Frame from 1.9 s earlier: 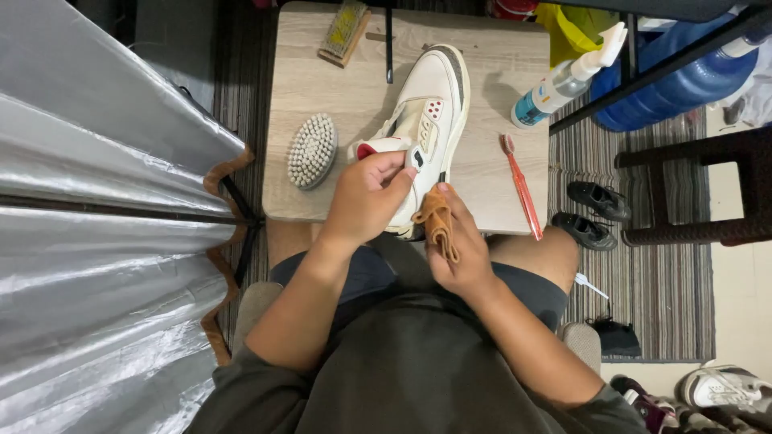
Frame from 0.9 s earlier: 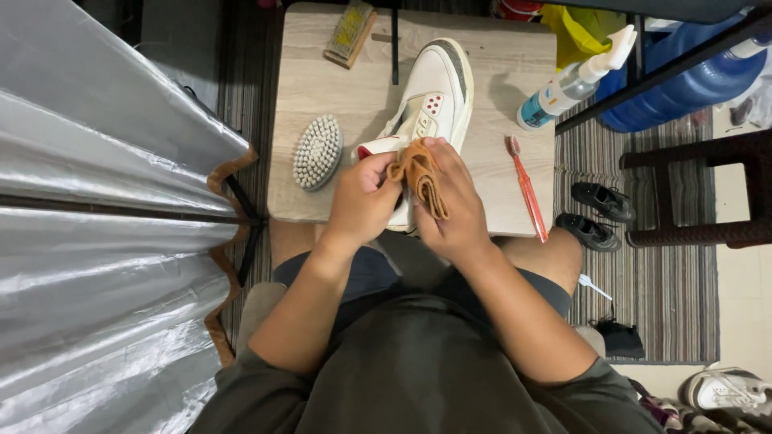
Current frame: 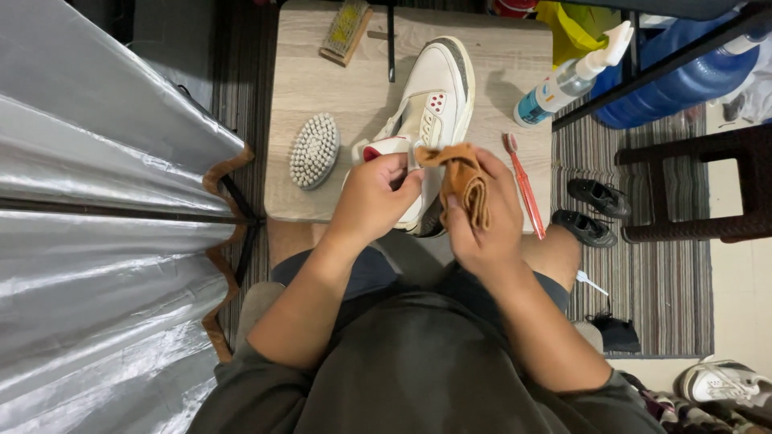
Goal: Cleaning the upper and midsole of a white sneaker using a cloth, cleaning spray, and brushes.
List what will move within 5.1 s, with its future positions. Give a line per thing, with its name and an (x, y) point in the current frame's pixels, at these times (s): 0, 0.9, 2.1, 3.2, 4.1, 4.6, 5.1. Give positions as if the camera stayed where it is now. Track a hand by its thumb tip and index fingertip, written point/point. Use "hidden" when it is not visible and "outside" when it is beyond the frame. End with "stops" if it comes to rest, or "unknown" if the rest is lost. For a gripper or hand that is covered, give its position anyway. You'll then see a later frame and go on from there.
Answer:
orange cloth: (463, 181) (428, 196) (459, 224) (469, 223) (459, 224) (436, 229) (466, 208)
left hand: (426, 171)/(429, 158) (399, 174)/(412, 175) (429, 177)/(420, 183) (446, 183)/(430, 165) (461, 217)/(436, 172) (451, 199)/(432, 169) (460, 210)/(424, 162)
right hand: (454, 193)/(460, 171) (422, 214)/(421, 186) (455, 239)/(455, 231) (460, 232)/(460, 222) (451, 199)/(444, 202) (417, 235)/(424, 208) (475, 188)/(468, 189)

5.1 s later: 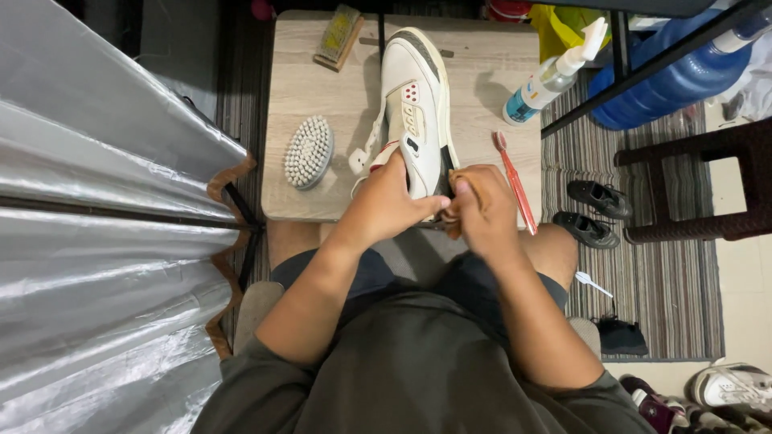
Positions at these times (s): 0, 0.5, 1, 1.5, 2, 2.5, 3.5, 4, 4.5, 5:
white sneaker: (411, 123) (424, 131) stops
orange cloth: (455, 203) (483, 197) (461, 195) (462, 204) (458, 177) (444, 171) (440, 176) (451, 156) (440, 164) (441, 200)
left hand: (446, 203)/(413, 158) (436, 164)/(425, 169) (432, 170)/(417, 185) (441, 170)/(422, 181) (418, 166)/(426, 168) (417, 171)/(423, 178) (416, 176)/(418, 175) (424, 174)/(421, 175) (420, 174)/(422, 167) (416, 170)/(425, 172)
right hand: (463, 183)/(456, 184) (463, 194)/(481, 161) (448, 200)/(461, 167) (451, 212)/(465, 195) (447, 168)/(455, 150) (433, 172)/(430, 149) (434, 179)/(425, 157) (442, 160)/(436, 136) (433, 163)/(431, 136) (433, 189)/(433, 175)

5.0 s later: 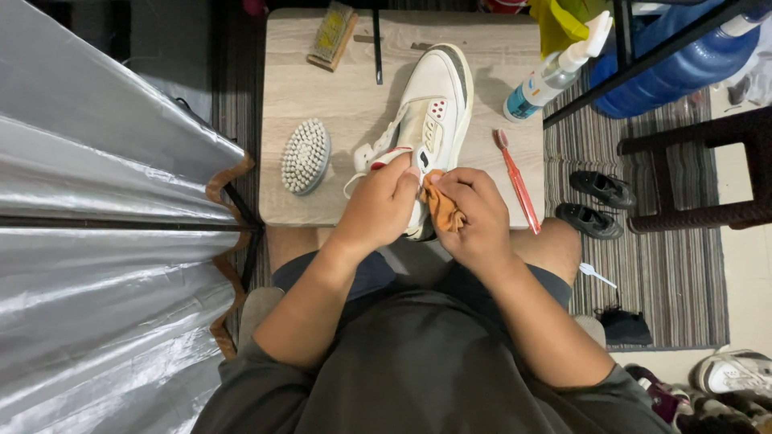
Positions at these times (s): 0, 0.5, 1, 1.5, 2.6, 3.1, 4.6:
orange cloth: (442, 204) (452, 186) (434, 220) (460, 221) (419, 186) (426, 186) (431, 185)
left hand: (415, 173)/(424, 174) (409, 169)/(418, 179) (403, 168)/(413, 181) (404, 169)/(413, 181) (411, 175)/(415, 181) (418, 180)/(413, 187) (414, 177)/(419, 179)
right hand: (432, 193)/(432, 179) (441, 178)/(446, 156) (422, 216)/(428, 199) (451, 218)/(454, 208) (420, 197)/(414, 162) (422, 200)/(418, 166) (420, 201)/(421, 169)

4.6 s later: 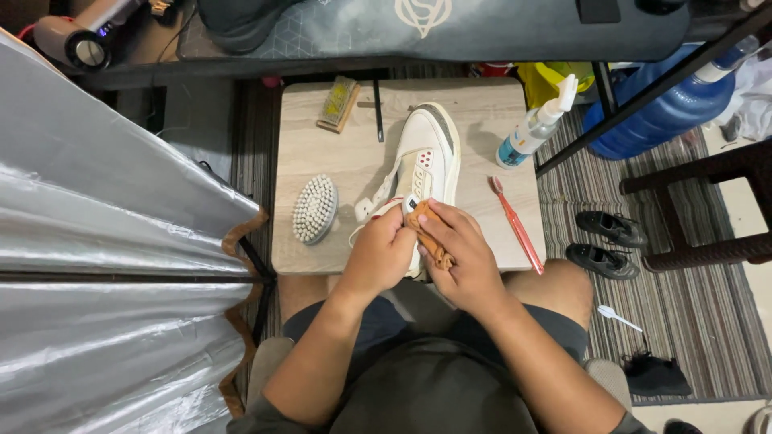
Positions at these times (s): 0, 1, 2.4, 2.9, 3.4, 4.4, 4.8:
orange cloth: (428, 233) (442, 256) (447, 250) (440, 271) (440, 269) (441, 262) (455, 254)
left hand: (412, 225)/(418, 227) (400, 225)/(412, 229) (406, 225)/(414, 229) (406, 226)/(413, 225) (416, 224)/(422, 222) (428, 222)/(425, 230) (423, 222)/(424, 223)
right hand: (419, 248)/(418, 218) (437, 259)/(429, 239) (439, 254)/(439, 236) (436, 277)/(431, 260) (438, 275)/(438, 259) (437, 268)/(436, 247) (456, 258)/(452, 240)

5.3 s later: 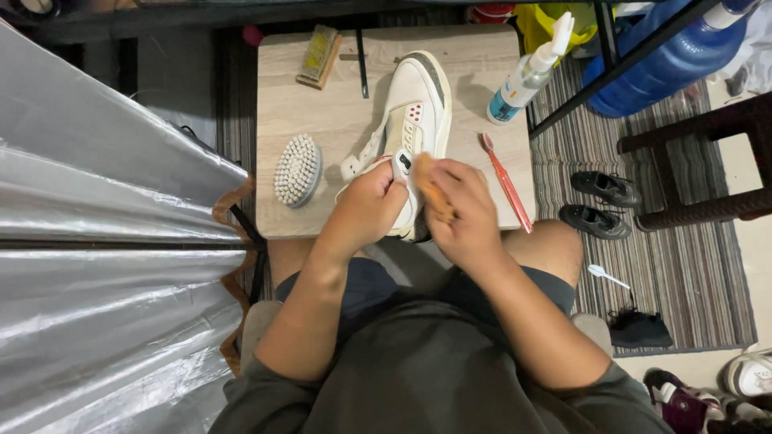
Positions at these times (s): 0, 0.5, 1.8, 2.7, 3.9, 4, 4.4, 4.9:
orange cloth: (432, 186) (439, 204) (426, 178) (431, 189) (425, 192) (424, 199) (423, 231) (468, 194)
left hand: (407, 181)/(412, 183) (397, 181)/(409, 179) (396, 182)/(406, 184) (395, 183)/(407, 179) (412, 194)/(419, 185) (411, 191)/(420, 182) (419, 185)/(418, 180) (421, 172)/(418, 180)
right hand: (435, 189)/(431, 172) (441, 216)/(431, 194) (430, 195)/(418, 168) (436, 205)/(420, 181) (426, 205)/(416, 175) (423, 213)/(415, 184) (420, 242)/(414, 217) (460, 199)/(459, 177)

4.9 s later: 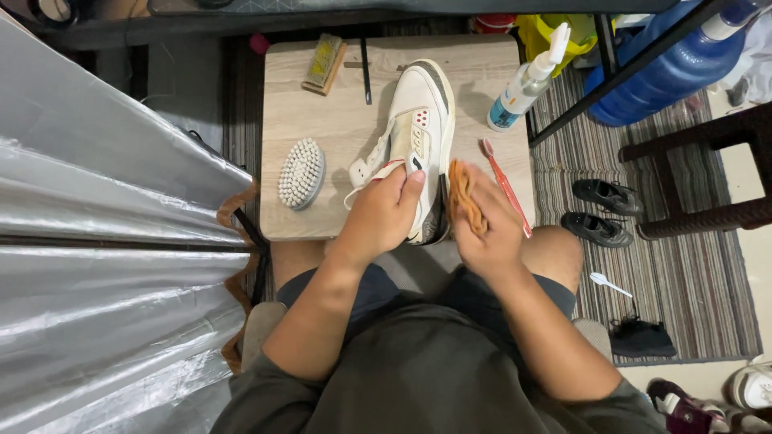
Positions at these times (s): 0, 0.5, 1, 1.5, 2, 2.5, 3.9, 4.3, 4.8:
white sneaker: (417, 146) (413, 144) (412, 143) (408, 145) (414, 144) (414, 147) (404, 149) (395, 151) (382, 144)
orange cloth: (466, 197) (422, 204) (436, 233) (407, 186) (427, 222) (451, 216) (445, 261) (448, 258) (437, 250)
left hand: (420, 175)/(418, 183) (407, 172)/(413, 187) (411, 172)/(411, 182) (417, 175)/(412, 180) (414, 180)/(412, 176) (417, 180)/(412, 172) (415, 202)/(397, 161) (381, 196)/(372, 148) (401, 194)/(371, 146)
right hand: (458, 202)/(457, 180) (420, 213)/(414, 196) (438, 242)/(427, 226) (418, 204)/(397, 178) (427, 234)/(413, 208) (446, 222)/(442, 204) (441, 266)/(446, 223) (451, 264)/(460, 218) (432, 257)/(432, 215)

